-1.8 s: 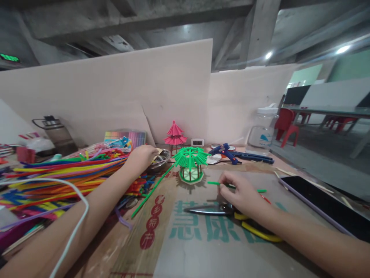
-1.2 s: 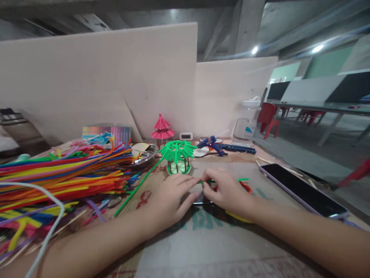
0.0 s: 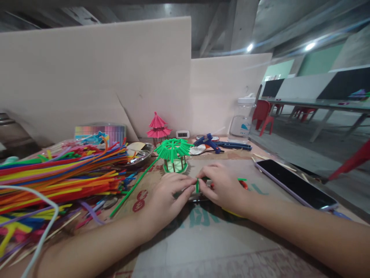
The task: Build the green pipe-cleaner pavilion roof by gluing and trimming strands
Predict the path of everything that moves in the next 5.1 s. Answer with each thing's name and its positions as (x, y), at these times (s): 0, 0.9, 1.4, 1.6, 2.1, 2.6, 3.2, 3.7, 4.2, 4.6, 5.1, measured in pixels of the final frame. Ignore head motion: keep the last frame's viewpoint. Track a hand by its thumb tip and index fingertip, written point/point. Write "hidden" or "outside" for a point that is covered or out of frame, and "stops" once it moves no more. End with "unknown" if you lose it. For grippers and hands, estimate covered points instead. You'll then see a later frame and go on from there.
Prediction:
scissors with red and yellow handles: (199, 198) (202, 188) (203, 183) (201, 181) (195, 176) (199, 178) (206, 185) (198, 193) stops
long green pipe cleaner: (207, 181) (197, 141) (179, 125) (172, 117) (195, 157) (171, 194) stops
short green pipe-cleaner piece: hidden hidden hidden hidden hidden (182, 160) (156, 132) (191, 179) (198, 174) stops
left hand: (193, 189)/(198, 183) (176, 156)/(175, 161) (155, 139)/(157, 145) (145, 132)/(147, 143) (171, 165)/(173, 169) (172, 169)/(176, 172) (154, 137)/(156, 140) (186, 186)/(185, 186) (169, 171)/(162, 180) (169, 168)/(164, 165) (169, 167)/(166, 169)

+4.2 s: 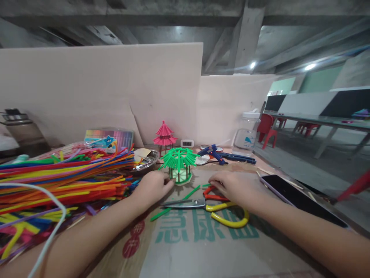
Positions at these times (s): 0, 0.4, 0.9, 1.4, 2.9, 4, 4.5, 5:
blue hot glue gun: (212, 152) (212, 152) (212, 152) (210, 152) (212, 180) stops
left hand: (174, 179)/(167, 188) (175, 176)/(170, 173) (175, 175)/(172, 176) (175, 175)/(171, 168) (173, 174)/(173, 164) (174, 175)/(173, 168) stops
right hand: (214, 181)/(212, 187) (220, 171)/(215, 173) (205, 174)/(208, 177) (209, 160)/(212, 157) (206, 186)/(213, 188) stops

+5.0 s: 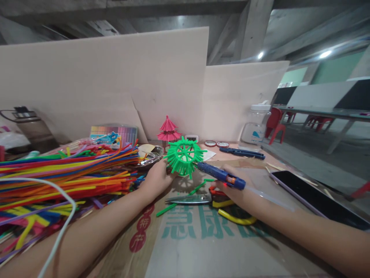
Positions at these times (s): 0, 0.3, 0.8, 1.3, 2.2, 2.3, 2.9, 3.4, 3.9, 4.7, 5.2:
blue hot glue gun: (222, 175) (221, 175) (221, 175) (221, 175) (216, 144) stops
short green pipe-cleaner piece: (209, 181) (209, 181) (209, 181) (209, 181) (209, 181) (209, 181) (209, 181) (207, 163) (202, 169) (199, 172) hidden
left hand: (178, 171)/(177, 163) (178, 170)/(178, 163) (178, 170)/(177, 164) (177, 170)/(174, 164) (178, 168)/(177, 166) (178, 168)/(177, 168) (179, 168)/(177, 164) (179, 169)/(174, 163) (179, 172)/(175, 170) (180, 173)/(178, 172) (180, 173)/(178, 171)
right hand: (213, 181)/(221, 184) (213, 180)/(221, 184) (213, 181)/(222, 184) (212, 180)/(222, 184) (215, 150)/(217, 152) (214, 151)/(216, 151) (215, 172)/(213, 173) (211, 166)/(209, 167) (202, 169)/(204, 179) (200, 173)/(202, 184) (201, 180)/(202, 170)

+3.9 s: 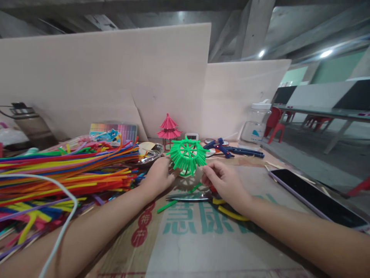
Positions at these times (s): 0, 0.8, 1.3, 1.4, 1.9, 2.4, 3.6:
left hand: (179, 169)/(175, 167) (180, 170)/(178, 169) (180, 171)/(179, 169) stops
right hand: (203, 167)/(204, 176) (200, 170)/(202, 182) (202, 177)/(202, 167) (203, 175)/(200, 159) (201, 175)/(197, 164) (199, 175)/(198, 165) (202, 178)/(198, 167)

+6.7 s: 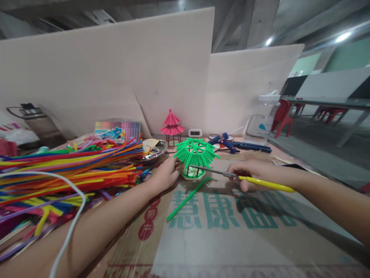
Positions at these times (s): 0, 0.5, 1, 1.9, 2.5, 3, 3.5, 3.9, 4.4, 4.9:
scissors with red and yellow handles: (237, 177) (237, 180) (227, 193) stops
right hand: (235, 190)/(234, 184) (237, 195)/(240, 190) (236, 199)/(228, 191) (198, 165)/(197, 156) (203, 167)/(198, 166) (199, 172)/(197, 155) stops

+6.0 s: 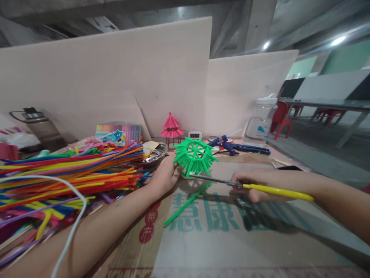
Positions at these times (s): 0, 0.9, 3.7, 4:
green pipe-cleaner pavilion: (195, 157) (190, 157) (190, 144) (193, 156)
scissors with red and yellow handles: (240, 185) (225, 195) stops
left hand: (180, 167)/(185, 160) (189, 170)/(186, 160) (190, 160)/(191, 150) (189, 170)/(186, 162)
right hand: (245, 200)/(242, 195) (240, 156)/(241, 161) (207, 177)/(205, 178) (233, 170)/(224, 174)

